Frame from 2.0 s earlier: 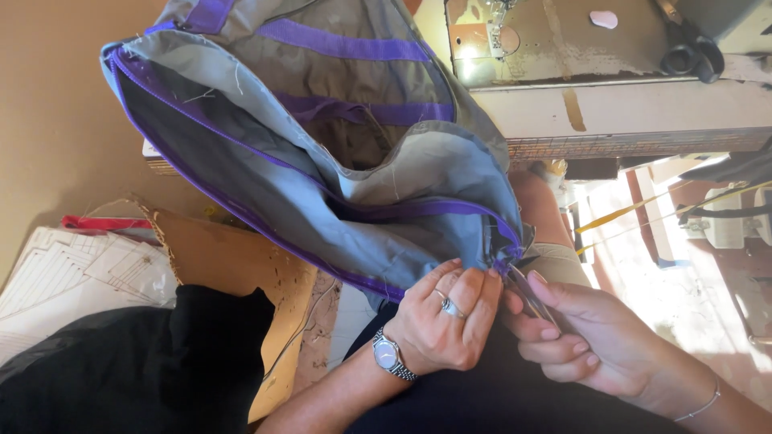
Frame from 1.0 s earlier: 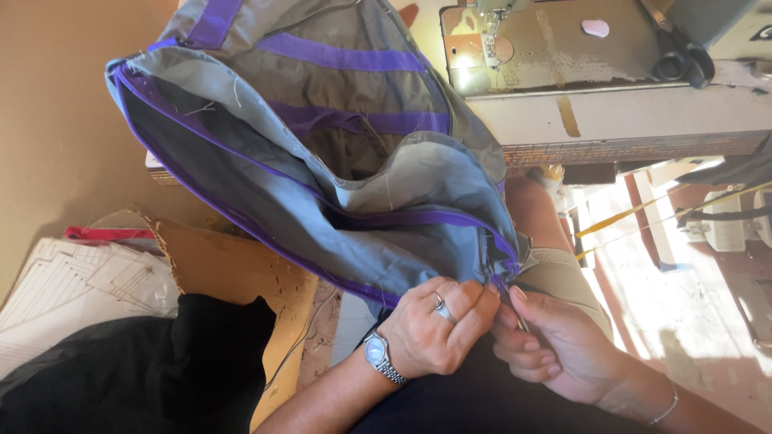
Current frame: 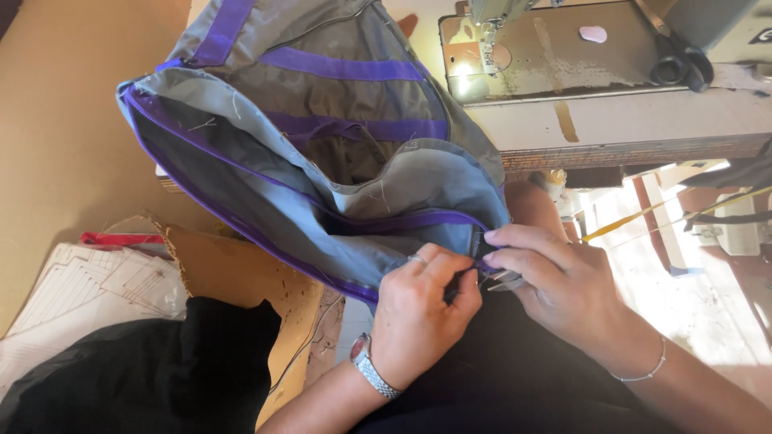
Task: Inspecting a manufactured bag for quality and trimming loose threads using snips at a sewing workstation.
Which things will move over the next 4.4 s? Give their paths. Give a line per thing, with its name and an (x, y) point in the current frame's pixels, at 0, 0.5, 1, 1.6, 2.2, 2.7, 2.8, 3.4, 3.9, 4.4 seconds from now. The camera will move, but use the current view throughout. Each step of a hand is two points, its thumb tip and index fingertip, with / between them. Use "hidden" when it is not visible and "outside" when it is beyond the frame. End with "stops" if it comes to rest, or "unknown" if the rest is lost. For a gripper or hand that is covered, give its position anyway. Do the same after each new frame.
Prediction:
gray bag with purple trim: (332, 163) (332, 168) (326, 171) (321, 170) (321, 176) (323, 173) (322, 172) (326, 170) stops
metal thread snips: (507, 281) (524, 297) (544, 290) (506, 274) (506, 289) (521, 323) (524, 331) (518, 336) (517, 336) (509, 314)
left hand: (471, 272)/(468, 265) (476, 286)/(468, 280) (460, 282)/(466, 273) (457, 278)/(465, 287) (472, 313)/(479, 300) (478, 319)/(475, 310) (478, 322)/(475, 315) (478, 327)/(479, 319) (477, 321)/(476, 319) (481, 291)/(479, 289)
right hand: (499, 256)/(493, 259) (504, 271)/(505, 271) (560, 304)/(516, 287) (523, 287)/(512, 294) (514, 297)/(533, 329) (514, 298)/(515, 329) (514, 306)/(509, 329) (515, 312)/(495, 336) (515, 313)/(498, 336) (513, 295)/(503, 316)

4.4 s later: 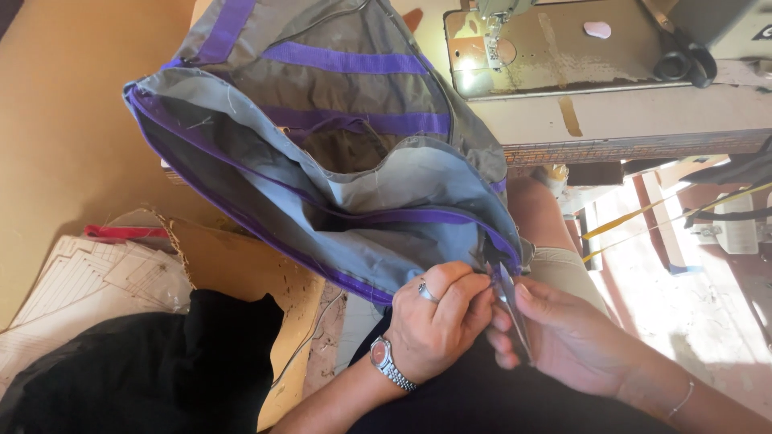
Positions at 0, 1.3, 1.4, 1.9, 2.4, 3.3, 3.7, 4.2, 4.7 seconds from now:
gray bag with purple trim: (335, 163) (338, 162) (337, 157) (335, 158) (340, 141) (316, 132) (303, 145) (307, 134) (299, 142)
metal thread snips: (511, 307) (512, 306) (526, 287) (538, 278) (561, 190) (446, 241) (464, 229) (480, 217) (480, 184)
left hand: (484, 284)/(483, 282) (470, 278)/(478, 285) (437, 265)/(459, 280) (456, 264)/(457, 265) (316, 222)/(325, 226) (293, 110)/(298, 72) (416, 285)/(392, 254) (470, 240)/(408, 226) (455, 226)/(439, 243)
right hand: (516, 289)/(506, 309) (515, 286)/(510, 321) (533, 292)/(533, 320) (498, 283)/(502, 255) (507, 193)/(523, 183) (425, 242)/(421, 232) (435, 252)/(425, 206) (451, 222)/(446, 218) (436, 203)/(443, 196)

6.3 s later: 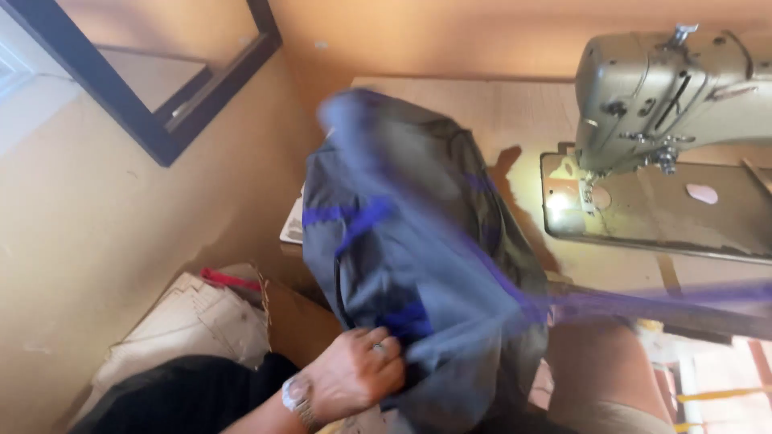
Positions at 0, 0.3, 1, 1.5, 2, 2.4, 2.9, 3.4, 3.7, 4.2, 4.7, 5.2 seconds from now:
gray bag with purple trim: (422, 253) (453, 249) (461, 260) (447, 223) (433, 259) (451, 256) (439, 241) (441, 260) (443, 253) (441, 240) (437, 239) (443, 247)
metal thread snips: hidden (769, 326) hidden hidden (707, 288) (477, 206) (480, 189) (578, 276) (571, 232) (524, 259) (554, 263) (592, 268)
left hand: (411, 363)/(386, 375) (457, 404)/(410, 375) (452, 237)/(452, 215) (461, 348)/(446, 371) (364, 287)/(326, 267) (424, 161)/(391, 88) (382, 176)/(382, 166) (400, 215)/(404, 224) (435, 222)/(420, 208) (447, 249)/(450, 257) (439, 245)/(444, 254) (449, 258)/(454, 263)

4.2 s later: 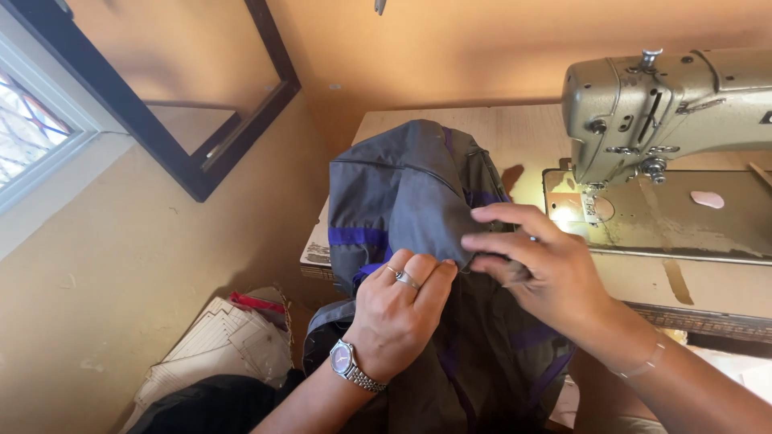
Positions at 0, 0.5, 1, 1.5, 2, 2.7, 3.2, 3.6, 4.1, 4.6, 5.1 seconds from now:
gray bag with purple trim: (440, 253) (435, 252) (441, 259) (442, 254) (441, 256) (436, 253) (439, 247) (443, 276) (449, 274) (455, 286) (456, 300)
metal thread snips: (519, 268) (544, 269) (576, 271) (493, 269) (539, 290) (517, 292) (537, 278) (517, 244) (577, 271) (541, 258) (537, 260)
left hand: (444, 260)/(448, 267) (438, 257)/(442, 265) (447, 268)/(452, 273) (447, 262)/(451, 272) (448, 261)/(451, 273) (445, 262)/(449, 273) (441, 254)/(455, 237) (454, 253)/(458, 244) (466, 250)/(477, 243) (475, 268)/(491, 247) (477, 273)/(465, 232)

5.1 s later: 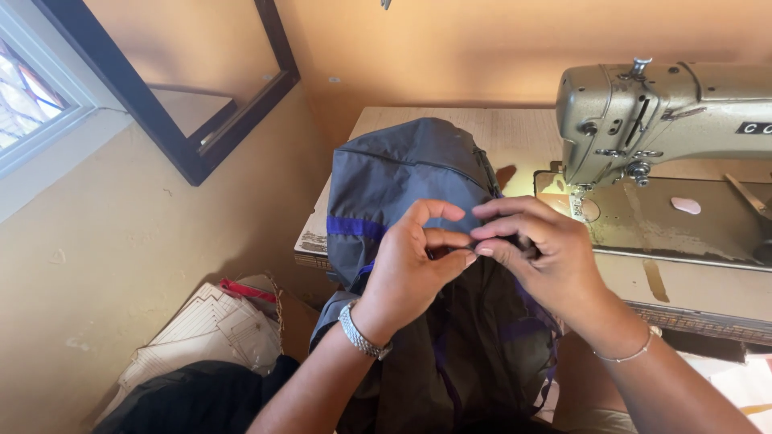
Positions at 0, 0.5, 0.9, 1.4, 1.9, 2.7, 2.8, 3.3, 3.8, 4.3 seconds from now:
gray bag with purple trim: (449, 283) (458, 270) (436, 261) (443, 269) (441, 269) (441, 270) (438, 266) (441, 268) (439, 276) (441, 277)
metal thread snips: (527, 247) (528, 243) (542, 252) (607, 261) (556, 272) (685, 272) (686, 280) (691, 314) (555, 255) (540, 270)
left hand: (470, 259)/(460, 220) (458, 288)/(457, 241) (447, 296)/(454, 270) (446, 286)/(464, 254) (449, 284)/(466, 256) (452, 289)/(465, 251) (452, 290)/(464, 252) (453, 281)/(468, 248) (455, 287)/(464, 251) (456, 290)/(467, 252)
right hand: (476, 249)/(479, 235) (490, 244)/(485, 234) (492, 255)/(488, 234) (582, 267)/(567, 272) (507, 278)/(523, 277) (598, 258)/(580, 277) (668, 286)/(627, 316) (587, 256)/(576, 261) (542, 220)/(537, 219) (532, 231)/(526, 234)

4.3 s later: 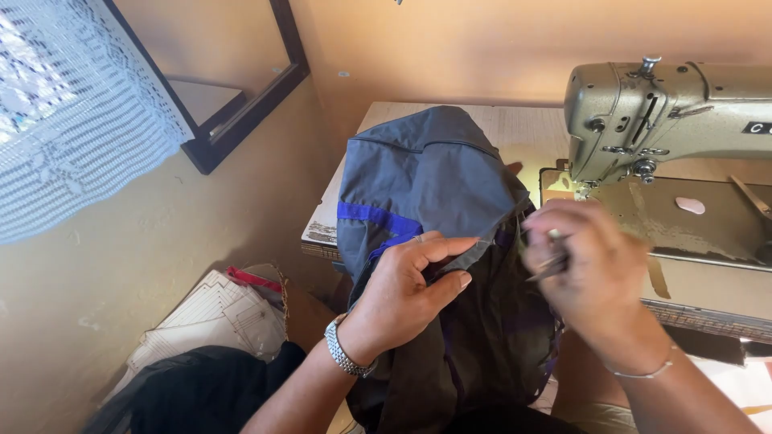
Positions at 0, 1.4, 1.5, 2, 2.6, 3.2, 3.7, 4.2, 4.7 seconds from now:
gray bag with purple trim: (452, 265) (444, 267) (445, 267) (444, 267) (444, 264) (437, 251) (437, 251) (439, 263) (448, 259)
metal thread snips: (550, 260) (540, 235) (536, 238) (562, 250) (535, 264) (503, 269) (504, 301) (738, 219) (535, 226)
left hand: (467, 278)/(478, 241) (405, 279)/(420, 255) (403, 277)/(417, 259) (428, 284)/(436, 273) (436, 280)/(446, 271) (442, 280)/(453, 267) (429, 268)/(449, 249) (429, 275)/(449, 251) (443, 305)/(452, 292)
right hand: (543, 223)/(537, 225) (520, 228)/(515, 230) (520, 229)/(513, 229) (516, 233)/(516, 228) (505, 292)/(506, 263) (460, 294)/(478, 249) (480, 252)/(473, 248) (668, 186)/(648, 198) (491, 208)/(505, 213)

